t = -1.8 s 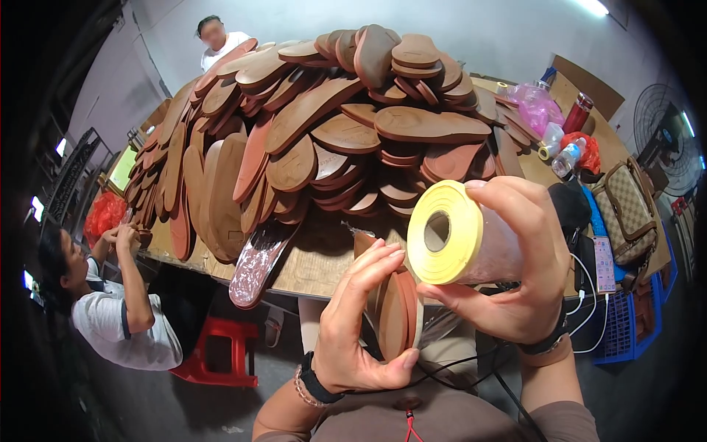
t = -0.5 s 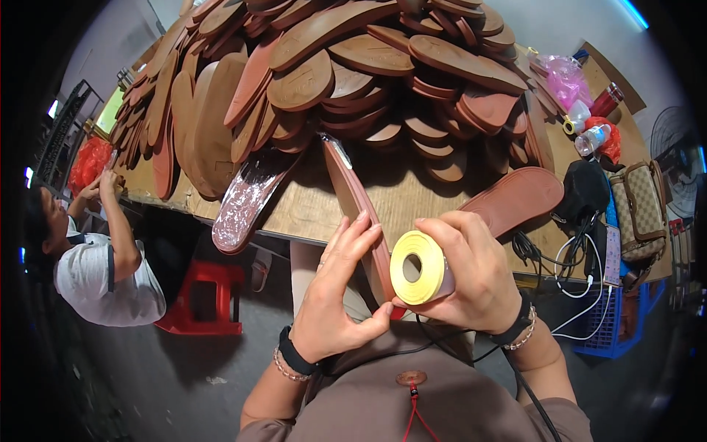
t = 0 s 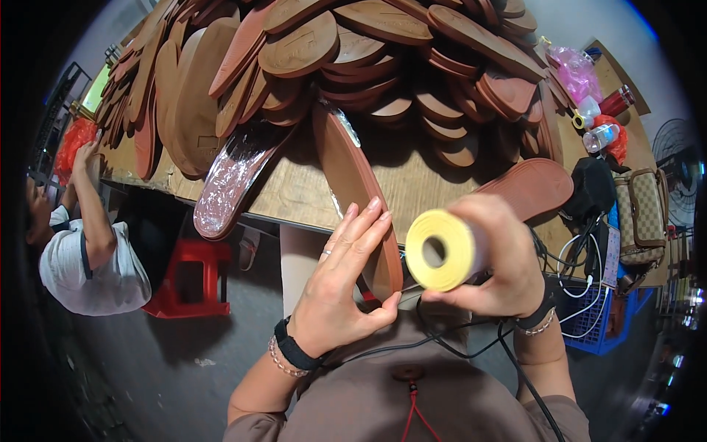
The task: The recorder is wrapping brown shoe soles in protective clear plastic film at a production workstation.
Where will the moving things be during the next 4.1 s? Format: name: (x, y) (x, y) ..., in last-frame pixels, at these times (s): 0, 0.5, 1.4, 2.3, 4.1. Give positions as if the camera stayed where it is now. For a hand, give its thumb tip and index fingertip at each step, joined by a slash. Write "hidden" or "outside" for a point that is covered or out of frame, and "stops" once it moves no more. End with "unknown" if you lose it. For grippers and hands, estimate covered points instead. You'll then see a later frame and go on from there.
roll of clear film with yellow tape edge: (451, 250) (440, 220) (426, 222) (419, 193) (413, 186)
left hand: (389, 294)/(390, 214) (389, 297)/(390, 211) (380, 267)/(358, 168) (383, 274)/(365, 171) (382, 272)/(347, 160)
right hand: (425, 292)/(450, 207) (411, 249)/(442, 180) (409, 257)/(425, 168) (402, 225)/(414, 150) (397, 222)/(415, 149)

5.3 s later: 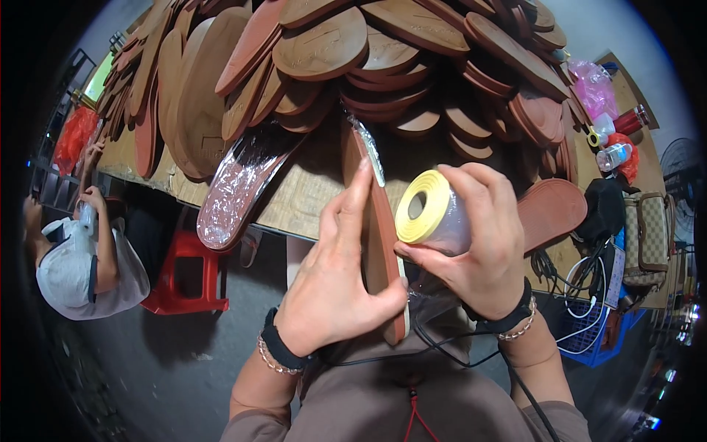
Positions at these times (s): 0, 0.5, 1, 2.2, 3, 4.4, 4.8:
roll of clear film with yellow tape edge: (436, 213) (430, 210) (438, 242) stops
brown shoe sole: (377, 227) (374, 227) (377, 229) (375, 232) (388, 244) (395, 247) (393, 248)
left hand: (392, 281)/(357, 162) (388, 261)/(355, 150) (394, 261)/(359, 153) (383, 266)/(356, 153) (402, 291)/(366, 181) (399, 282)/(398, 191) (393, 285)/(401, 203)
right hand: (413, 242)/(449, 164) (405, 243)/(425, 162) (395, 162)/(410, 147) (360, 130)/(389, 150) (385, 231)/(395, 210) (416, 181)/(446, 209) (424, 214)/(433, 180)

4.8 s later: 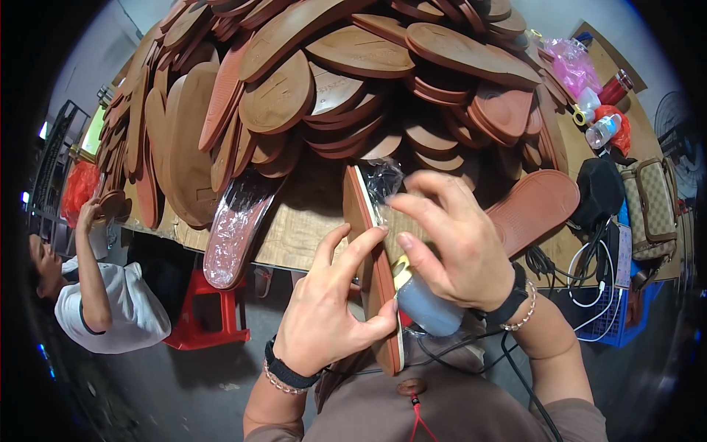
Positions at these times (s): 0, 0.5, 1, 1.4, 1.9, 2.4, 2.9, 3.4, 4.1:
roll of clear film with yellow tape edge: (428, 302) (428, 302) (427, 296) (436, 264) (401, 244) (397, 243) (384, 228) (380, 225) (379, 221)
left hand: (383, 304)/(378, 227) (386, 303)/(379, 215) (386, 302)/(380, 213) (387, 304)/(380, 214) (393, 304)/(381, 208) (390, 296)/(384, 209) (390, 282)/(381, 209) (392, 285)/(375, 193) (387, 264)/(377, 193)
right hand: (400, 235)/(403, 202) (401, 234)/(392, 216) (412, 306)/(407, 245) (423, 298)/(426, 224) (402, 269)/(418, 194) (401, 268)/(418, 185) (412, 258)/(411, 176) (403, 247)/(413, 175) (401, 251)/(411, 158)

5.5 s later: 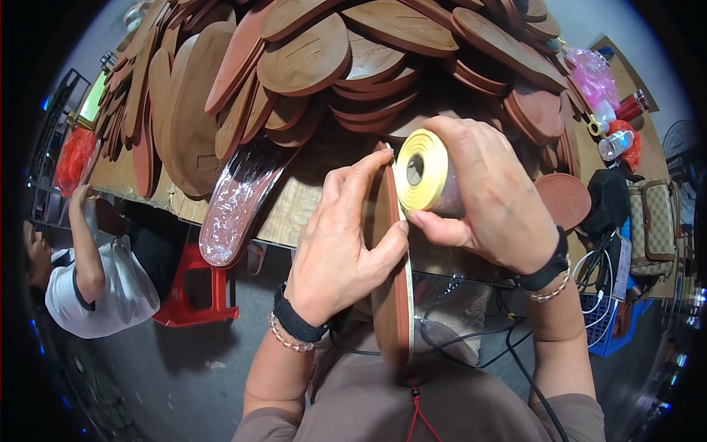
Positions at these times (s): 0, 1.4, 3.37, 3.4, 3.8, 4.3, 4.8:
roll of clear film with yellow tape edge: (431, 173) (425, 152) (624, 141) (630, 150) (564, 178) (574, 183) (574, 183)
brown shoe sole: (392, 263) (385, 257) (399, 273) (400, 272) (404, 268) (397, 342) (404, 274)
left hand: (396, 226)/(382, 153) (394, 199)/(373, 149) (400, 192)/(396, 150) (399, 192)/(397, 149) (407, 197)/(403, 151) (419, 206)/(408, 160) (410, 203)/(404, 153)
right hand: (419, 210)/(427, 120) (405, 180)/(435, 107) (655, 151)/(648, 134) (661, 162)/(653, 144) (544, 181)/(571, 140) (375, 234)/(387, 198) (447, 233)/(474, 217)

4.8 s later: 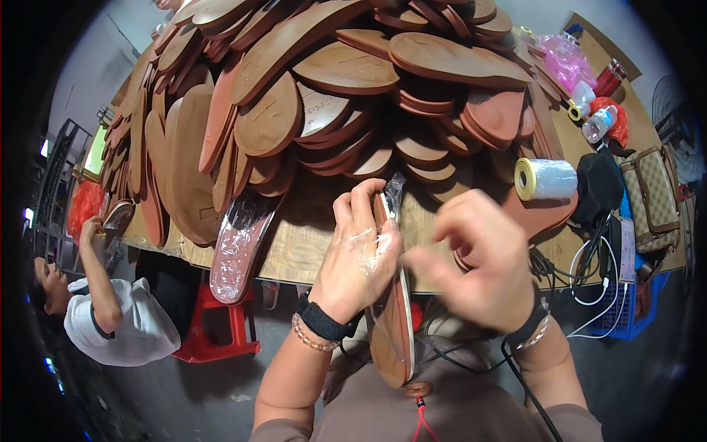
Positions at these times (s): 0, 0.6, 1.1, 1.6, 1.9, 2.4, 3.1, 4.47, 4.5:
left hand: (389, 228)/(377, 184) (390, 222)/(375, 180) (384, 227)/(372, 186) (388, 240)/(378, 200) (392, 240)/(383, 199) (378, 243)/(377, 201) (386, 255)/(387, 219) (406, 260)/(390, 204) (406, 259)/(390, 203)
right hand: (411, 255)/(436, 236) (461, 221)/(466, 227) (442, 216)/(433, 205) (424, 237)/(412, 222) (408, 226)/(400, 193) (419, 230)/(426, 226) (406, 243)/(400, 222) (399, 240)/(407, 233) (399, 240)/(406, 233)

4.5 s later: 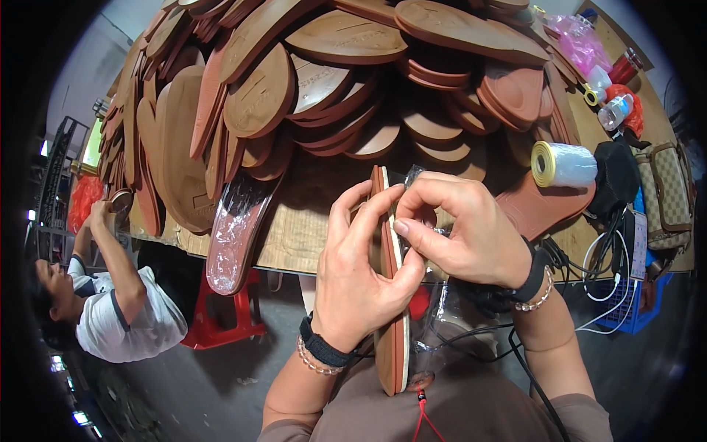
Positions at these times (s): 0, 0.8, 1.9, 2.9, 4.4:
left hand: (410, 249)/(392, 188) (410, 250)/(394, 188) (412, 248)/(391, 178) (385, 230)/(383, 169) (389, 232)/(386, 169)
right hand: (402, 229)/(410, 221) (403, 225)/(407, 222) (399, 214)/(406, 199) (409, 205)/(409, 208) (404, 210)/(410, 205)

